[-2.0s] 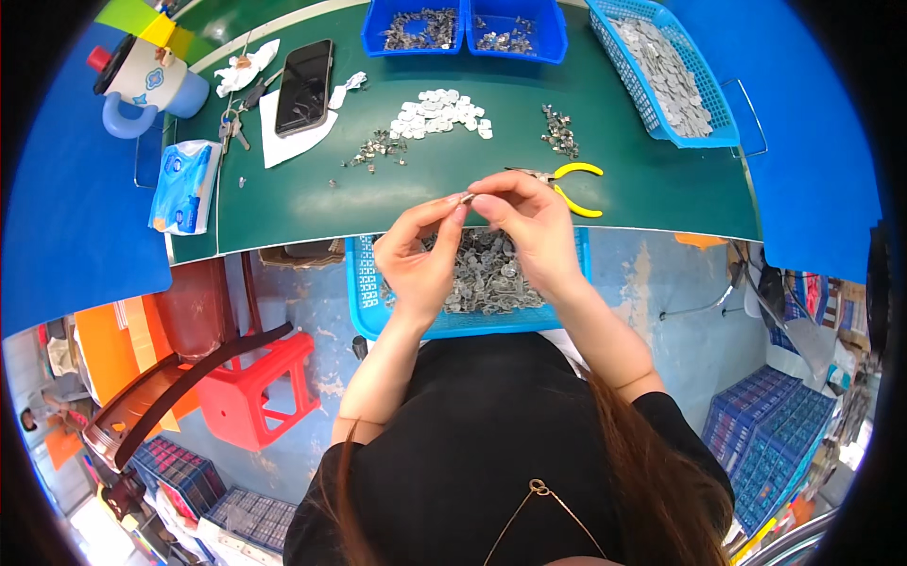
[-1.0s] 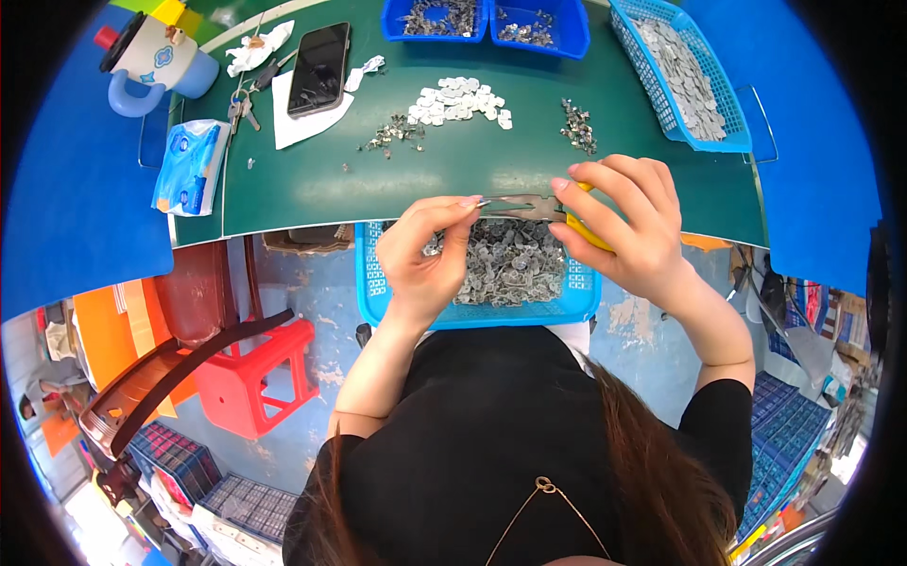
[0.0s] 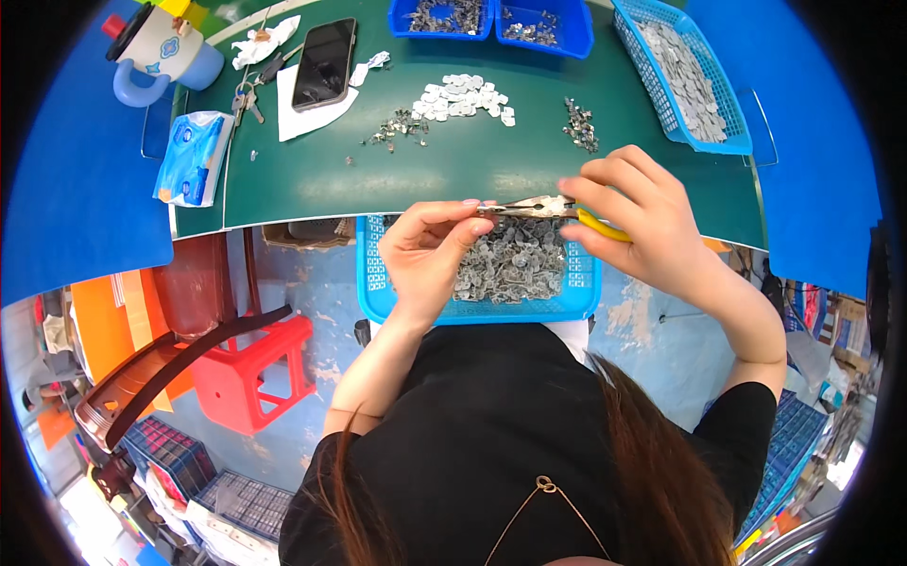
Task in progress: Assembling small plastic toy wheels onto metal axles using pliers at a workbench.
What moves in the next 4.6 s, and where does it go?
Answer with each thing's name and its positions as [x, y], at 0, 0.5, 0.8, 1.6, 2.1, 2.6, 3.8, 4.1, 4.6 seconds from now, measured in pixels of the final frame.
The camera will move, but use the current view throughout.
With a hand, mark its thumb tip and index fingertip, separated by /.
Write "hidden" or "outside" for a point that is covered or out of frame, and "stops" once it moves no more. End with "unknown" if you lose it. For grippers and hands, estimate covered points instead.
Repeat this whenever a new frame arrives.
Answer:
yellow-handled needle-nose pliers: [564, 208] [558, 203] [548, 209] [548, 221] [554, 176] [539, 171] [558, 160] stops
small flat gray plate: hidden hidden hidden hidden hidden hidden [455, 166] [461, 167] [480, 173]
left hand: [477, 221]/[469, 203] [482, 223]/[474, 206] [482, 223]/[477, 207] [484, 225]/[484, 214] [480, 175]/[465, 159] [442, 99]/[436, 98] [435, 167]/[441, 160] [443, 169]/[448, 162] [465, 175]/[471, 166]
right hand: [580, 231]/[573, 187] [586, 218]/[570, 178] [579, 221]/[565, 182] [579, 236]/[570, 200] [556, 193]/[558, 165] [533, 180]/[534, 152] [482, 174]/[474, 159] [498, 170]/[479, 156] [491, 185]/[492, 166]

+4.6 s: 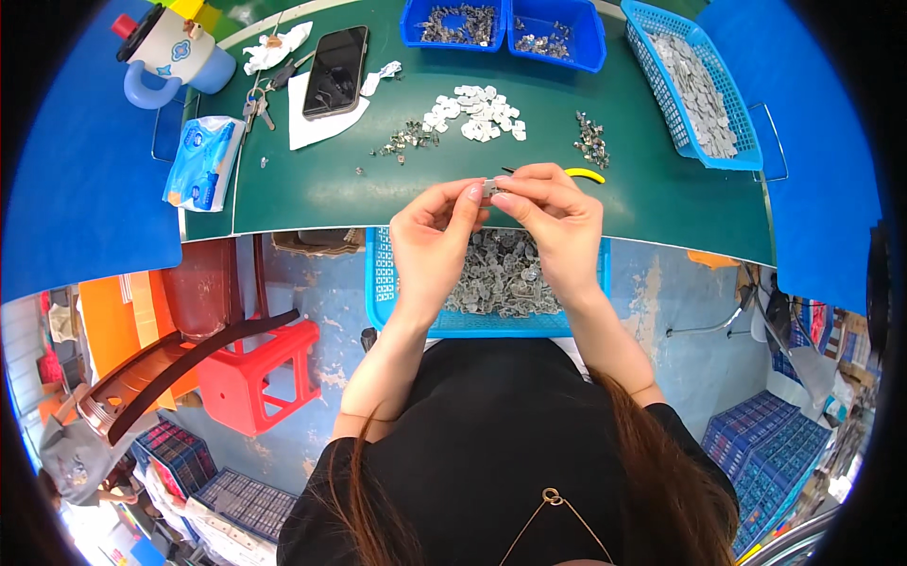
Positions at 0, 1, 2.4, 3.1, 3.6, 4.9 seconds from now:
yellow-handled needle-nose pliers: [572, 175] [572, 175] [572, 175] [572, 175] [572, 175] [547, 213]
small flat gray plate: [489, 188] [488, 190] [506, 190] [506, 191] [510, 199] [471, 202]
left hand: [474, 190]/[480, 181] [487, 203]/[483, 184] [500, 210]/[492, 189] [502, 212]/[495, 191] [495, 209]/[495, 192] [460, 213]/[456, 204]
right hand: [500, 201]/[501, 181] [513, 227]/[492, 186] [524, 198]/[526, 182] [518, 200]/[523, 183] [514, 215]/[520, 196] [568, 232]/[555, 194]

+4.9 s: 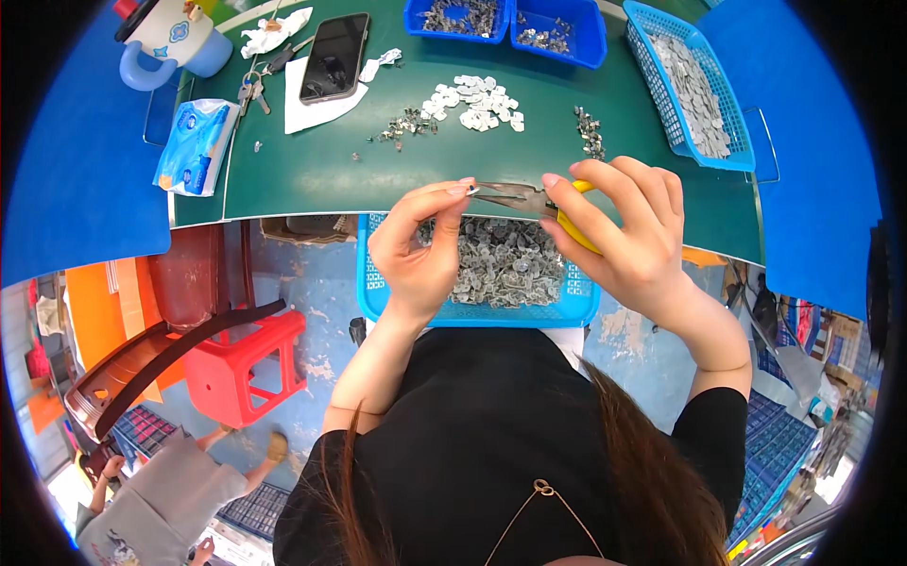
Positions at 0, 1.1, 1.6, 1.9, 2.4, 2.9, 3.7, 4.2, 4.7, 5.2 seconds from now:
yellow-handled needle-nose pliers: [548, 202] [581, 192] [557, 213] [551, 215] [557, 218] [559, 184] stops
small flat gray plate: [471, 190] [483, 199] [486, 203] [487, 204] [496, 212] hidden hidden hidden hidden hidden
small flat gray plate: hidden hidden hidden hidden hidden hidden [370, 175] [413, 171] [441, 176] [445, 173]
left hand: [459, 201]/[457, 191] [475, 218]/[464, 200] [480, 218]/[474, 204] [482, 218]/[481, 206] [487, 224]/[487, 210] [476, 135]/[473, 116] [371, 181]/[367, 167] [403, 173]/[403, 163] [432, 179]/[435, 163] [439, 180]/[441, 163]
right hand: [567, 222]/[557, 184] [587, 228]/[577, 177] [576, 233]/[572, 186] [576, 230]/[570, 191] [581, 234]/[575, 198] [554, 194]/[557, 164] [440, 137]/[440, 129] [451, 166]/[444, 151] [449, 181]/[446, 160] [460, 181]/[447, 165]

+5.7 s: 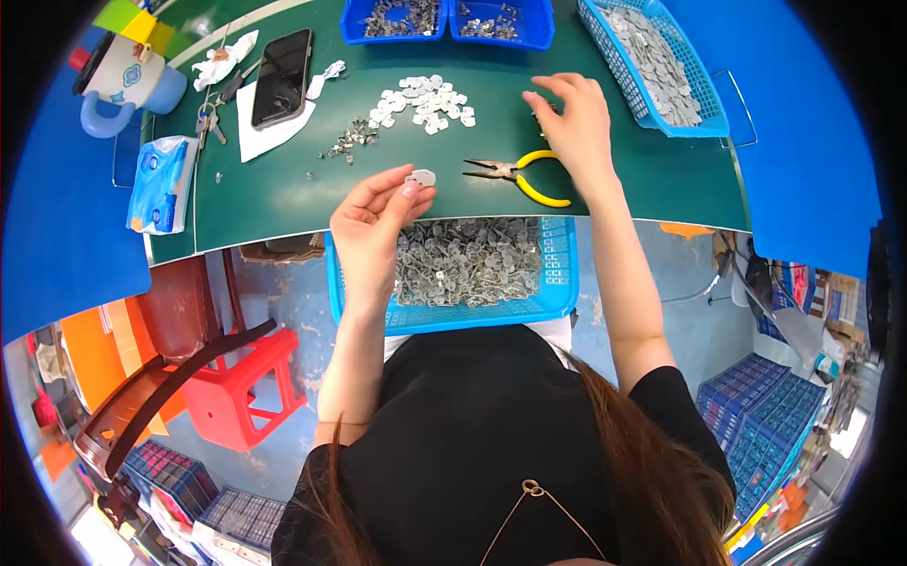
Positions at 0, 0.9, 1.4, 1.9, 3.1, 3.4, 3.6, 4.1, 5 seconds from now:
yellow-handled needle-nose pliers: [517, 173] [517, 173] [517, 173] [517, 173] [517, 173] [517, 173] [515, 173] [536, 185] [512, 212]
small flat gray plate: [422, 178] [425, 183] [443, 172] [449, 178] [460, 182] [459, 179] [453, 181] [435, 191] [450, 209]
small metal clip: hidden hidden hidden [488, 169] [458, 189] [461, 181] [455, 185] [436, 196] hidden
left hand: [409, 185]/[407, 168] [415, 191]/[414, 171] [433, 182]/[431, 164] [437, 188]/[434, 169] [463, 201]/[448, 182] [451, 194]/[448, 172] [443, 196]/[440, 174] [427, 205]/[424, 194] [441, 220]/[437, 211]
right hand: [534, 96]/[538, 87] [553, 77]/[549, 69] [520, 129]/[512, 122] [501, 166]/[473, 151] [471, 178]/[474, 177] [470, 190]/[467, 171] [495, 193]/[499, 157] [527, 209]/[537, 167] [541, 220]/[527, 191]

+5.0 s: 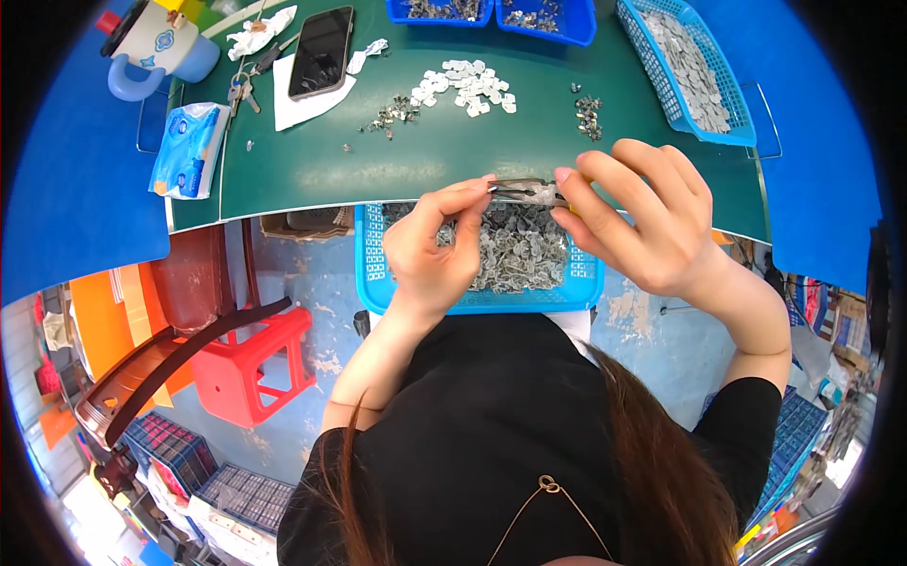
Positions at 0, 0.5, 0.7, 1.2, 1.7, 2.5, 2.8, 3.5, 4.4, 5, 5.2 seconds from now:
yellow-handled needle-nose pliers: [556, 194] [579, 195] [583, 195] [570, 196] [554, 199] [578, 166] [569, 164] stops
small flat gray plate: hidden hidden hidden hidden hidden hidden [469, 113] [364, 194] [345, 193] [333, 193] [309, 201]
tiny metal bracket: hidden hidden hidden hidden hidden hidden hidden hidden [496, 134] [359, 146] hidden
left hand: [480, 199]/[478, 190] [491, 205]/[484, 189] [482, 206]/[474, 186] [481, 207]/[476, 193] [478, 208]/[484, 194] [516, 239]/[515, 223] [502, 155]/[485, 118] [371, 199]/[363, 180] unknown
right hand: [581, 205]/[574, 174] [592, 212]/[591, 177] [594, 217]/[592, 172] [594, 214]/[577, 171] [586, 210]/[571, 176] [574, 186]/[575, 151] [565, 180]/[566, 145] [396, 140]/[400, 129] [514, 133]/[488, 127] [369, 145]/[364, 139] [285, 148]/[284, 143]

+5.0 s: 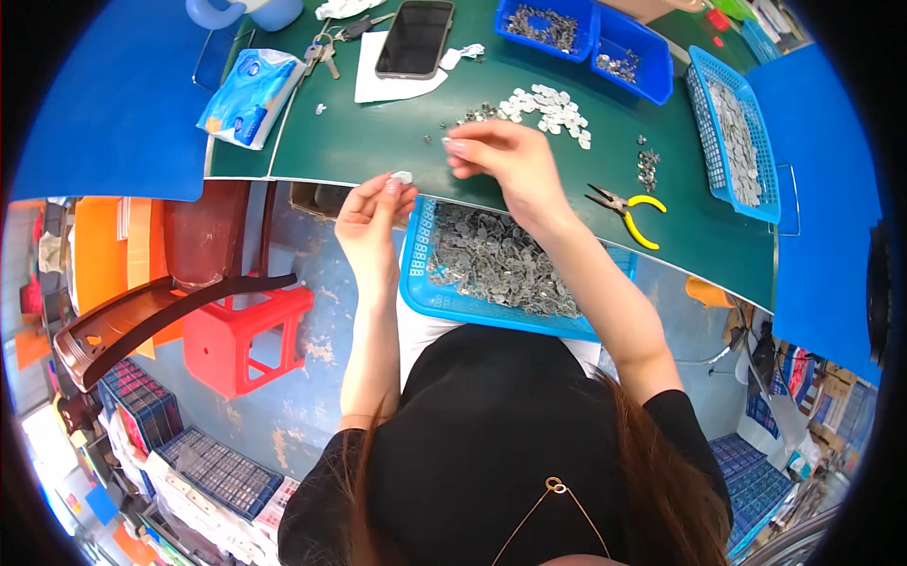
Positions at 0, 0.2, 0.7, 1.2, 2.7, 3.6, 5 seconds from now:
small flat gray plate: [401, 178] [374, 180] [369, 180] [388, 178] [483, 166] [540, 184] [567, 194]
left hand: [395, 184]/[393, 175] [366, 186]/[364, 179] [359, 187]/[358, 179] [379, 184]/[378, 175] [470, 180]/[470, 158] [530, 189]/[527, 169] [565, 207]/[558, 185]
right hand: [458, 142]/[449, 135] [361, 120]/[360, 115] [441, 109]/[436, 101] [448, 150]/[446, 135] [494, 181]/[492, 167] [647, 147]/[649, 134] [577, 189]/[578, 185]

